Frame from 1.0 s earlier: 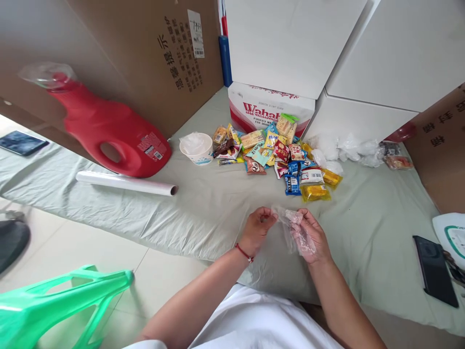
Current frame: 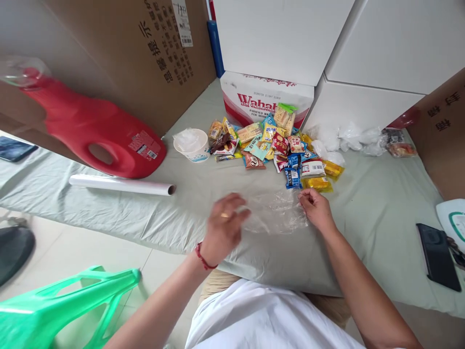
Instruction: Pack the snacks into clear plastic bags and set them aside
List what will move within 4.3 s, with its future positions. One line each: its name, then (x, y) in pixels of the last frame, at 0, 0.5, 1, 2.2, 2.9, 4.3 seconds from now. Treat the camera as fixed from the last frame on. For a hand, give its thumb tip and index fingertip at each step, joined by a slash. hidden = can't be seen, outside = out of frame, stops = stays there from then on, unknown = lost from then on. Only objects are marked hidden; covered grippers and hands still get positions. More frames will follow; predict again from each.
clear plastic film sheet: (273, 211) (279, 214) (278, 215) (252, 217) (259, 200) (278, 217)
left hand: (236, 219)/(249, 216) (250, 234)/(245, 240) (246, 237)/(247, 231) (226, 212)/(226, 221) (228, 181)/(230, 186) (253, 212)/(237, 191)
right hand: (297, 195)/(298, 197) (315, 205)/(315, 207) (287, 229)/(282, 224) (269, 222)/(270, 226) (282, 220)/(275, 201) (269, 236)/(263, 217)

